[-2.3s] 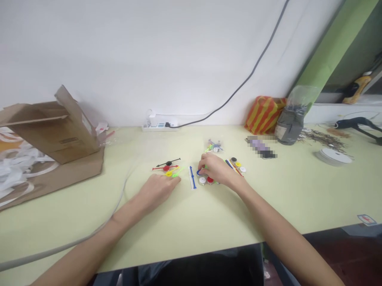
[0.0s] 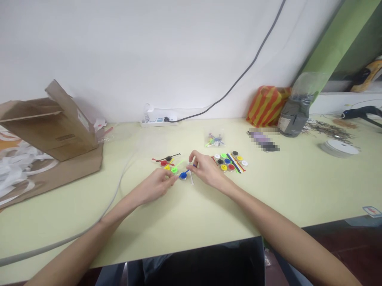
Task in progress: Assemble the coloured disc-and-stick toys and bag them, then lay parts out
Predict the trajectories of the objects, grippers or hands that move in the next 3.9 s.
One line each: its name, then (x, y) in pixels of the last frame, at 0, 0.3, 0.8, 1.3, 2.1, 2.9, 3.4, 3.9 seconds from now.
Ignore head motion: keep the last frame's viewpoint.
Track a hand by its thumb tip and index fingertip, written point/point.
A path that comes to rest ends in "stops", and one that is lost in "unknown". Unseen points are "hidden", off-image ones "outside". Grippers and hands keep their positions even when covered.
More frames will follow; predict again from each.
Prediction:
blue disc: (183, 176) (183, 176) (183, 176) (183, 176) (178, 161) (179, 159) (178, 154) (177, 158)
blue stick: (186, 172) (186, 172) (185, 172) (185, 173) (181, 158) (180, 157) (177, 158) (177, 162)
left hand: (182, 177)/(171, 187) (181, 177)/(171, 187) (181, 176)/(171, 186) (179, 179)/(169, 188) (177, 164)/(171, 173) (176, 169)/(174, 176) (152, 155)/(157, 161) (152, 156)/(157, 162)
right hand: (188, 167)/(190, 163) (189, 167)/(190, 164) (189, 166)/(191, 165) (189, 167)/(189, 167) (189, 153)/(188, 146) (179, 157)/(177, 157) (177, 150)/(176, 154) (176, 155)/(174, 160)

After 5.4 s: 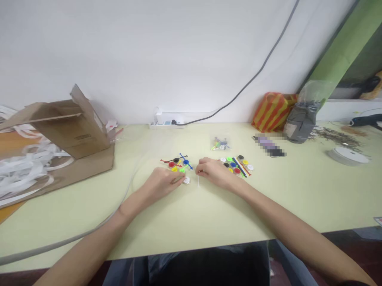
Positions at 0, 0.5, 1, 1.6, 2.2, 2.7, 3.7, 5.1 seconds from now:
white stick: (198, 179) (204, 164) (190, 169) (189, 173) (190, 176) (191, 176) (189, 176) (180, 180)
left hand: (183, 177)/(182, 181) (182, 168)/(185, 160) (187, 171)/(179, 183) (182, 175)/(174, 184) (186, 180)/(176, 188) (186, 179)/(177, 189) (185, 180)/(173, 188) (164, 157)/(162, 166)
right hand: (201, 172)/(198, 177) (199, 163)/(199, 165) (195, 166)/(197, 166) (196, 169)/(195, 172) (200, 170)/(193, 171) (201, 171)/(194, 171) (198, 174)/(191, 170) (186, 178)/(184, 178)

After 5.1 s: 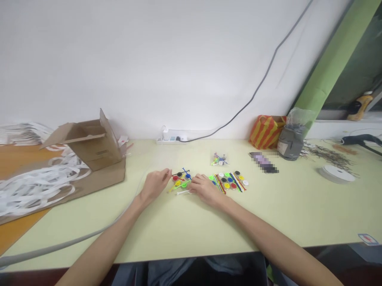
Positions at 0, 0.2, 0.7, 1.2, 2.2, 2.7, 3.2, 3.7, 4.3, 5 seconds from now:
clear plastic bag: hidden hidden hidden (156, 156) (159, 157) (186, 163) (197, 167) (192, 166) stops
left hand: (170, 171)/(168, 179) (168, 169)/(167, 176) (169, 169)/(168, 177) (164, 168)/(167, 171) (168, 158)/(172, 152) (177, 168)/(193, 162) (180, 168)/(191, 161) (180, 164)/(188, 160) (181, 163)/(184, 162) (181, 164)/(185, 164)
right hand: (189, 191)/(187, 191) (186, 190)/(185, 191) (188, 187)/(185, 191) (201, 175)/(195, 176) (206, 173)/(198, 173) (205, 173)/(199, 158) (206, 170)/(203, 159) (209, 171)/(203, 159) (205, 173)/(198, 165) (208, 176)/(200, 177)

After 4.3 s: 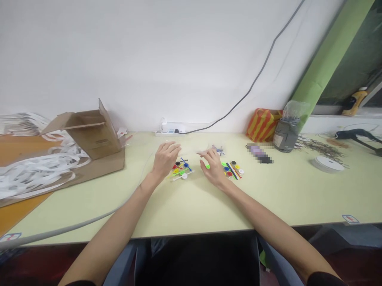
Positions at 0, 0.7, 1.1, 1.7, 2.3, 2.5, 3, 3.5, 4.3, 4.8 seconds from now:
white disc: (184, 176) (184, 176) (184, 176) (184, 177) (184, 177) (185, 178) (201, 155) (181, 158) hidden hidden
white stick: (183, 176) (183, 176) (183, 176) (183, 176) (183, 176) (183, 178) (201, 152) hidden hidden hidden
clear plastic bag: (189, 154) (188, 154) (187, 158) (188, 164) (181, 155) (181, 155) (181, 155) (185, 155) (181, 152) (180, 152)
left hand: (179, 151)/(182, 151) (178, 153)/(183, 152) (180, 154)/(187, 153) (186, 170)/(202, 154) (175, 158)/(182, 141) (177, 158)/(181, 142) (179, 158)/(183, 141) (181, 160)/(185, 140) (181, 158)/(180, 138) (179, 156)/(179, 137)
right hand: (202, 161)/(195, 153) (204, 163)/(197, 164) (201, 169)/(187, 162) (193, 179)/(182, 173) (191, 176)/(189, 172) (191, 175)/(192, 175) (213, 151)/(209, 155) (204, 157)/(198, 157) (194, 170)/(193, 172) (191, 170)/(191, 172)

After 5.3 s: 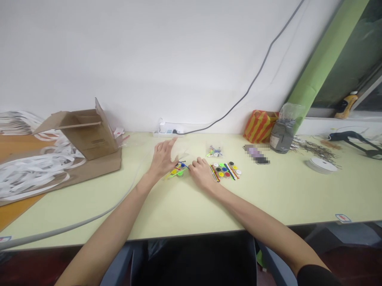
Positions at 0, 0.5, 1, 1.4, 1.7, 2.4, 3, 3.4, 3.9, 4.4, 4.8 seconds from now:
blue disc: (183, 165) (197, 150) (184, 160) (178, 161) (180, 154) (169, 148) (183, 167) (187, 179) (188, 178) (185, 173) (183, 170)
blue stick: (183, 165) (197, 148) (186, 159) (180, 161) (181, 154) (168, 144) (187, 165) (191, 178) (192, 178) (189, 173) (187, 170)
green disc-and-stick toy: (180, 173) (180, 173) (180, 173) (180, 173) (180, 173) (180, 173) (206, 150) (193, 168) (188, 170) (163, 151) (162, 153)
black disc-and-stick toy: (178, 163) (178, 163) (178, 163) (178, 163) (178, 163) hidden hidden hidden hidden (176, 164) (181, 152)
clear plastic bag: (178, 153) (177, 152) (184, 157) (185, 159) (185, 153) (169, 144) (186, 170) (189, 178) (189, 180) (167, 145) (171, 149)
left hand: (177, 157)/(177, 137) (175, 157)/(174, 137) (185, 164)/(190, 144) (183, 161)/(182, 140) (178, 154)/(182, 140) (182, 153)/(185, 145) (188, 174)/(193, 158) (188, 187)/(198, 169) (189, 185)/(198, 173) (177, 153)/(173, 142) (177, 157)/(178, 148)
right hand: (191, 169)/(191, 171) (208, 151)/(205, 153) (196, 161)/(195, 166) (194, 164)/(189, 165) (199, 162)/(196, 160) (189, 168)/(188, 171) (217, 145)/(213, 148) (201, 159)/(199, 162) (202, 153)/(195, 152) (189, 167)/(185, 161) (192, 145)/(189, 148)

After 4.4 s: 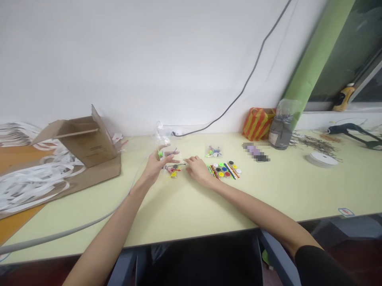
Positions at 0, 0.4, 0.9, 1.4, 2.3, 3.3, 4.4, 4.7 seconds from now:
blue disc: (184, 175) (183, 172) (181, 168) (186, 178) (180, 166) hidden hidden hidden
blue stick: (189, 176) (187, 172) (184, 168) (189, 177) (183, 167) hidden hidden hidden
green disc-and-stick toy: (161, 154) (160, 157) (172, 165) (176, 168) (172, 157) (155, 154) (174, 160) (176, 156)
black disc-and-stick toy: (176, 166) (180, 154) (186, 140) (182, 164) (186, 160) (169, 148) (187, 162) (190, 158)
red disc-and-stick toy: (171, 169) hidden hidden hidden hidden (186, 144) (180, 157) (184, 157)
clear plastic bag: (165, 148) (169, 152) (180, 167) (183, 173) (179, 161) (158, 144) (179, 162) (183, 159)
left hand: (176, 156)/(171, 145) (176, 159)/(176, 151) (187, 173)/(187, 155) (188, 175)/(190, 157) (186, 170)/(186, 152) (170, 153)/(164, 144) (188, 166)/(185, 152) (187, 166)/(185, 150)
right hand: (189, 169)/(184, 163) (191, 146)/(188, 150) (190, 127)/(189, 130) (181, 150)/(181, 151) (175, 142)/(177, 144) (188, 137)/(188, 139) (178, 140)/(179, 149) (179, 132)/(177, 132)

